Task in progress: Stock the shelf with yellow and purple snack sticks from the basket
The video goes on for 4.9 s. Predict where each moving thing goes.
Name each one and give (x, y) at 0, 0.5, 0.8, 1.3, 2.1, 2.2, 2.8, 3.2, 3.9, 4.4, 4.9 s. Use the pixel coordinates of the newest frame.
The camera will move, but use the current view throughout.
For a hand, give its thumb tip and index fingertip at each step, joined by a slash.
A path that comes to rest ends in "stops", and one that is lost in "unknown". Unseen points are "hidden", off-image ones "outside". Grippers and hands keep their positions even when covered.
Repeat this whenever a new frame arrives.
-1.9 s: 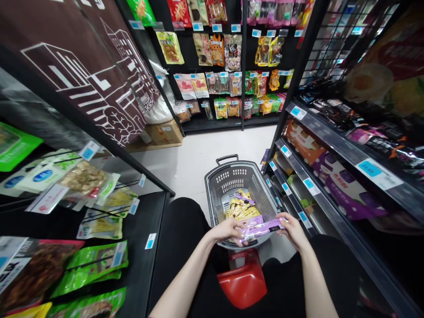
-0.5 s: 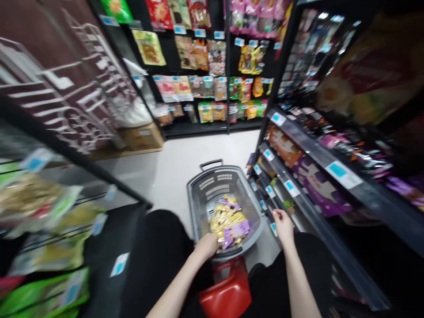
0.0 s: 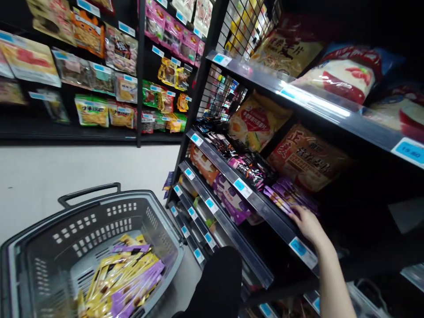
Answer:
purple snack stick packet: (281, 202) (277, 203) (145, 299) (126, 315) outside outside (131, 287) (143, 284) (137, 290) (137, 290) hidden
purple snack stick packet: hidden hidden hidden hidden hidden hidden hidden hidden hidden (281, 203) (262, 214)
right hand: (292, 212)/(290, 207) (285, 222)/(281, 217) (173, 290)/(169, 290) (154, 306)/(155, 295) (159, 293)/(163, 286) (165, 286)/(168, 281) (177, 269)/(173, 263) (174, 264)/(176, 270) (203, 237)/(201, 238) (289, 213)/(290, 217) (280, 236)/(277, 232)

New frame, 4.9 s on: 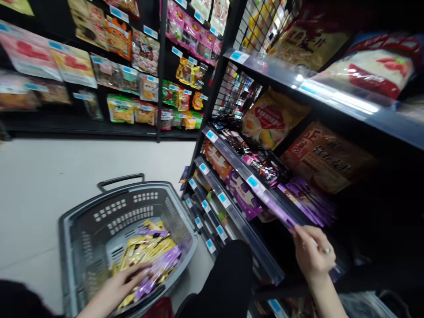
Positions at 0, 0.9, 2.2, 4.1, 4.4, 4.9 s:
purple snack stick packet: (277, 209) (154, 311) (178, 263) hidden hidden hidden
purple snack stick packet: hidden hidden hidden (297, 200) (191, 267) (161, 276)
right hand: (295, 232)/(292, 228) (171, 285)/(177, 275) (207, 253)/(202, 254) (299, 194)/(292, 195) (184, 262)/(177, 259) (181, 286)/(180, 275)

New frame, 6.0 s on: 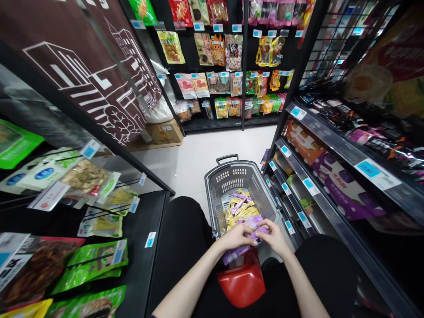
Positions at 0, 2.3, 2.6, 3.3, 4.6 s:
purple snack stick packet: hidden outside outside (258, 224) (266, 236)
right hand: (257, 232)/(258, 228) outside outside (269, 234)/(269, 225) (281, 217)/(282, 211)

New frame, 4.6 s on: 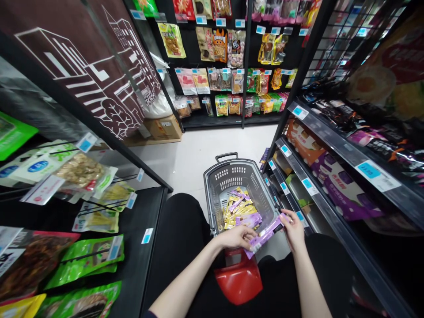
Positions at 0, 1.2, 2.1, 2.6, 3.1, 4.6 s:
purple snack stick packet: (265, 235) (263, 217) (251, 219) (251, 219) hidden hidden
purple snack stick packet: hidden hidden hidden outside outside (263, 223)
left hand: (254, 255)/(259, 242) (245, 214)/(239, 223) (238, 236)/(236, 234) unknown
right hand: (280, 216)/(281, 210) (287, 212)/(285, 223) (296, 212)/(294, 211) outside outside (286, 225)/(283, 223)

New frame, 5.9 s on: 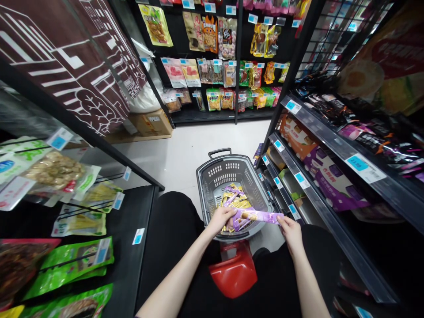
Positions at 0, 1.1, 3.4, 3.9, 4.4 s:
purple snack stick packet: hidden hidden outside outside (263, 231)
left hand: (238, 209)/(237, 219) (238, 213)/(239, 210) unknown
right hand: (277, 217)/(276, 222) (278, 218)/(277, 215) outside outside (277, 224)/(280, 236)

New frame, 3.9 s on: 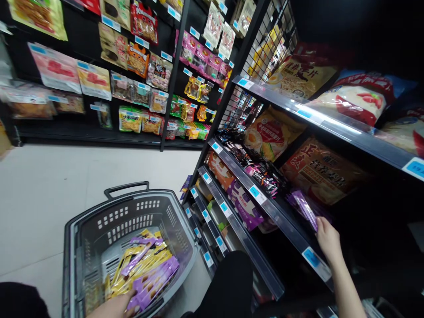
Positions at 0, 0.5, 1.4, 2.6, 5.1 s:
purple snack stick packet: (305, 209) (181, 291) outside (176, 265) hidden
right hand: (316, 219)/(310, 221) (199, 273)/(201, 287) (171, 292)/(176, 281) (205, 258)/(199, 255) (302, 210)/(297, 208)

